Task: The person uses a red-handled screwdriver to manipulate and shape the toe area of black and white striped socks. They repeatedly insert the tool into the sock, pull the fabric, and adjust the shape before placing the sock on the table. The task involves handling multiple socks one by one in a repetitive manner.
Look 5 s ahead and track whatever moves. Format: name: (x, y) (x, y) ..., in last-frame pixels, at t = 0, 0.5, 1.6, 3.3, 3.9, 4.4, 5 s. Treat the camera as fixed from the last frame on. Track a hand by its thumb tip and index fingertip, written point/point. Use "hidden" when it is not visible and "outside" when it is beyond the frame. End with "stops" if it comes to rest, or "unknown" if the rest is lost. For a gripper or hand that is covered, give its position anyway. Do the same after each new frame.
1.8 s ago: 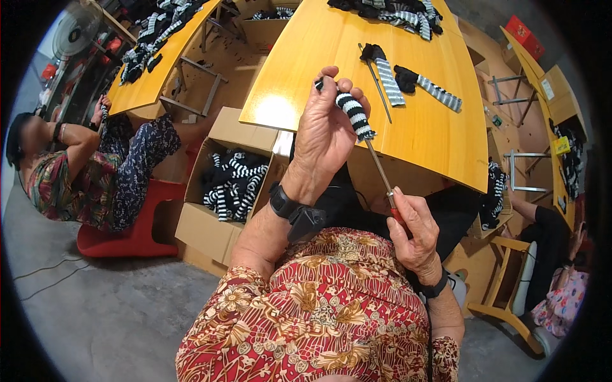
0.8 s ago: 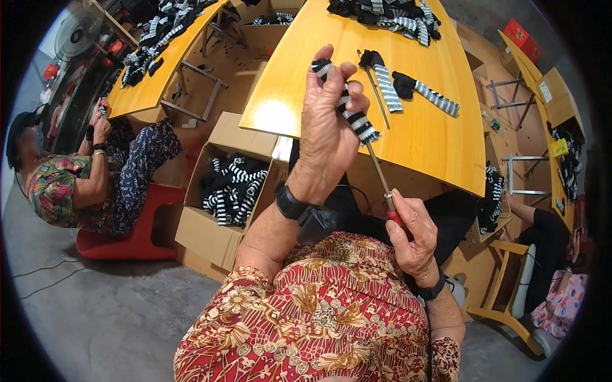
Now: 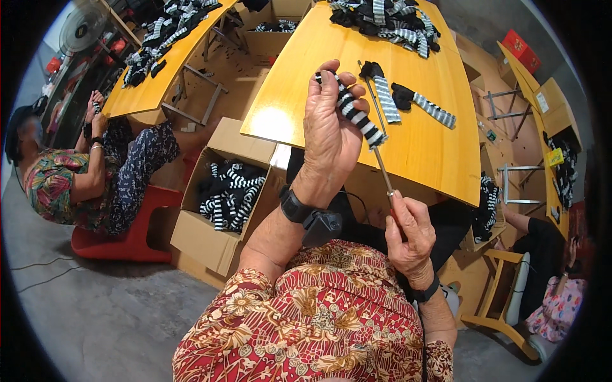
red-handled screwdriver: (386, 179) (396, 172) (390, 169) (399, 181) (402, 182) (405, 188) (396, 198)
black and white striped sock: (354, 112) (364, 105) (362, 117) (370, 133) (377, 138) (378, 130) (371, 129)
left hand: (317, 73)/(332, 64) (327, 74)/(342, 64) (346, 82)/(352, 73) (348, 84)/(368, 80) (364, 88)/(380, 78) (402, 115)/(378, 77) (390, 112)/(394, 85)
right hand: (394, 218)/(396, 194) (399, 209)/(400, 188) (399, 207)/(399, 183) (409, 218)/(409, 198) (411, 213)/(410, 193) (407, 209)/(407, 187) (397, 220)/(401, 188)

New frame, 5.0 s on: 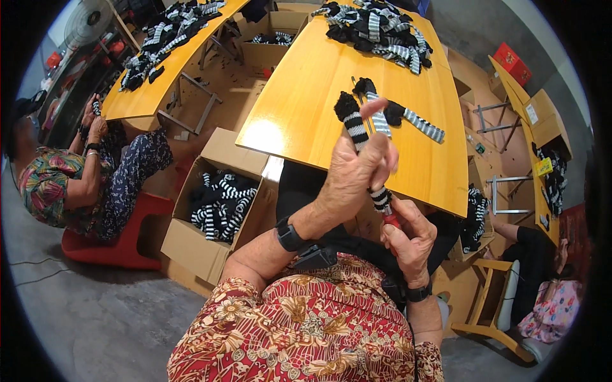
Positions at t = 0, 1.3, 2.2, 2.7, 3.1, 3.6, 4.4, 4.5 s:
left hand: (380, 129)/(385, 103) (344, 105)/(384, 96) (300, 93)/(368, 78) (347, 112)/(396, 107) (336, 104)/(358, 94) (352, 107)/(375, 106) (331, 93)/(352, 90) (348, 101)/(369, 98)
right hand: (385, 231)/(389, 201) (395, 230)/(398, 207) (402, 230)/(400, 209) (400, 224)/(399, 201) (382, 214)/(387, 189) (388, 222)/(392, 196) (392, 227)/(396, 199) (393, 224)/(396, 197)

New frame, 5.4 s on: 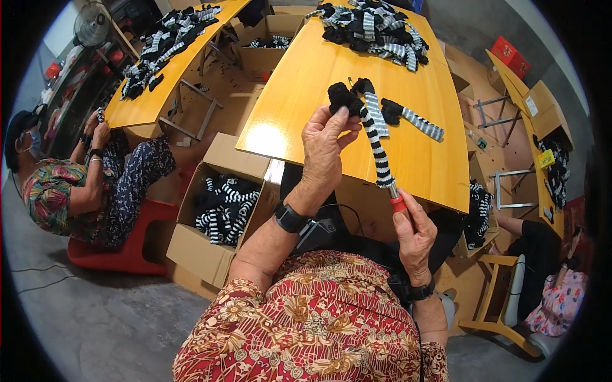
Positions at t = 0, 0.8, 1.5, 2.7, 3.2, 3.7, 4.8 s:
red-handled screwdriver: (391, 187) (396, 186) (388, 191) (384, 184) (400, 191) (404, 202) (392, 201)
black and white striped sock: (369, 129) (381, 142) (379, 151) (369, 142) (375, 146) (371, 150) (363, 147)
left hand: (342, 109)/(343, 110) (368, 131)/(374, 136) (370, 123)/(372, 132) (351, 114)/(350, 115) (341, 125)/(345, 99) (339, 127)/(341, 122) (339, 123)/(341, 120)
right hand: (400, 215)/(404, 190) (398, 202)/(403, 175) (390, 204)/(397, 179) (387, 204)/(389, 178) (406, 207)/(407, 181) (416, 222)/(412, 200) (406, 220)/(400, 199)

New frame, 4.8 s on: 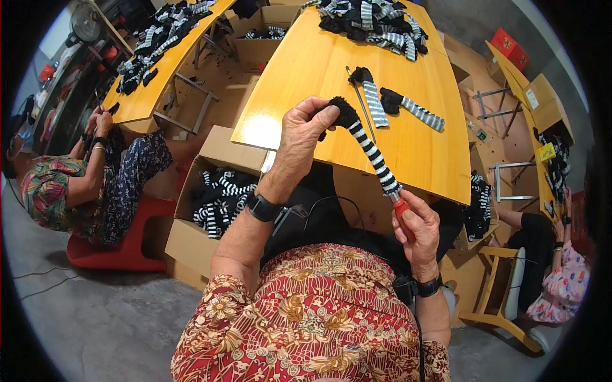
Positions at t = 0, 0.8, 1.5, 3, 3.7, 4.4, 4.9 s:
red-handled screwdriver: (392, 193) (382, 195) (389, 192) (357, 108) stops
black and white striped sock: (361, 137) (350, 141) (365, 139) (353, 162) (378, 155) (383, 172) (343, 193)
left hand: (336, 112)/(339, 109) (325, 106)/(332, 95) (346, 115)/(354, 111) (367, 144)/(358, 104) (367, 164)/(373, 167) (361, 182)/(364, 154) (332, 201)/(333, 201)
right hand: (407, 212)/(401, 190) (391, 217)/(392, 195) (395, 208)/(397, 184) (367, 140)/(363, 128) (373, 157)/(375, 146) (381, 172)/(381, 161) (362, 204)/(366, 199)

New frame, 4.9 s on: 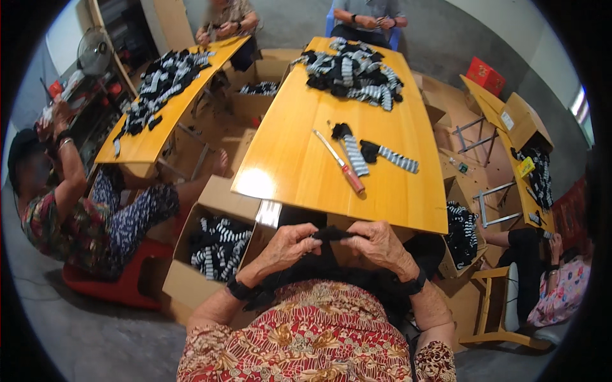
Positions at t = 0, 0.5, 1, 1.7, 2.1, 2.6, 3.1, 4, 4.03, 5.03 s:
black and white striped sock: (331, 235) (231, 235) hidden hidden hidden hidden hidden hidden hidden hidden
grey striped inside-out sock: (389, 155) (389, 155) (389, 155) (404, 186) (355, 232) (337, 227) (321, 233) (325, 243) (326, 243) (330, 238)
left hand: (322, 241)/(323, 242) (228, 223)/(232, 222) (229, 216)/(232, 213) (333, 232)/(340, 231) (358, 245)/(364, 225) (344, 240)/(353, 220) (339, 239)/(342, 230) (338, 245)/(344, 235) (338, 245)/(344, 235) (333, 248)/(338, 247)
right hand: (348, 243)/(351, 239) (392, 232)/(387, 230) (419, 192)/(420, 190) (410, 186)/(407, 185) (373, 240)/(366, 235) (355, 252)/(348, 246) (349, 265)/(355, 228) (350, 257)/(342, 229) (349, 257)/(340, 230) (357, 188)/(362, 176)

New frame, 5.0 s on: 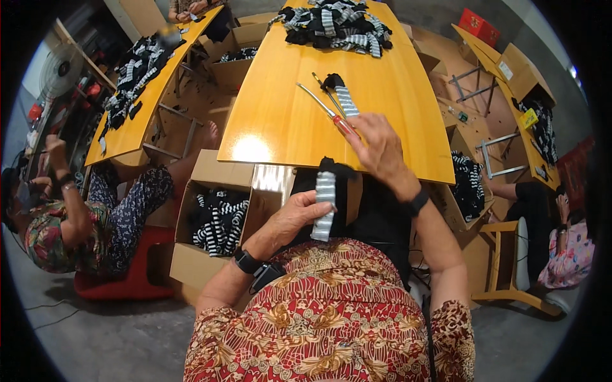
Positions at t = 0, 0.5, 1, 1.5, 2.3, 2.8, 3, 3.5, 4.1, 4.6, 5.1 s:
red-handled screwdriver: (330, 113) (324, 118) (334, 131) (313, 132) (313, 132) (319, 129) (323, 120) stops
grey striped inside-out sock: (326, 194) (302, 163) (308, 150) (317, 150) (360, 180) (348, 230) (353, 214) (363, 200) (362, 203) (360, 207) (356, 205)
left hand: (330, 205)/(336, 203) (299, 154)/(307, 152) (314, 146)/(320, 139) (318, 146)/(325, 138) (310, 162)/(315, 170) (329, 149)/(323, 130) (335, 139)/(329, 124) (362, 190)/(360, 186) (360, 194)/(356, 190) stops
right hand: (349, 136)/(353, 123) (334, 133)/(335, 122) (352, 149)/(349, 138) (331, 184)/(334, 171) (398, 176)/(395, 175) (369, 221)/(367, 218) (368, 203)/(368, 201) (372, 192)/(367, 187) (370, 190)/(371, 189) (368, 191)/(369, 189) (365, 186)/(362, 186)

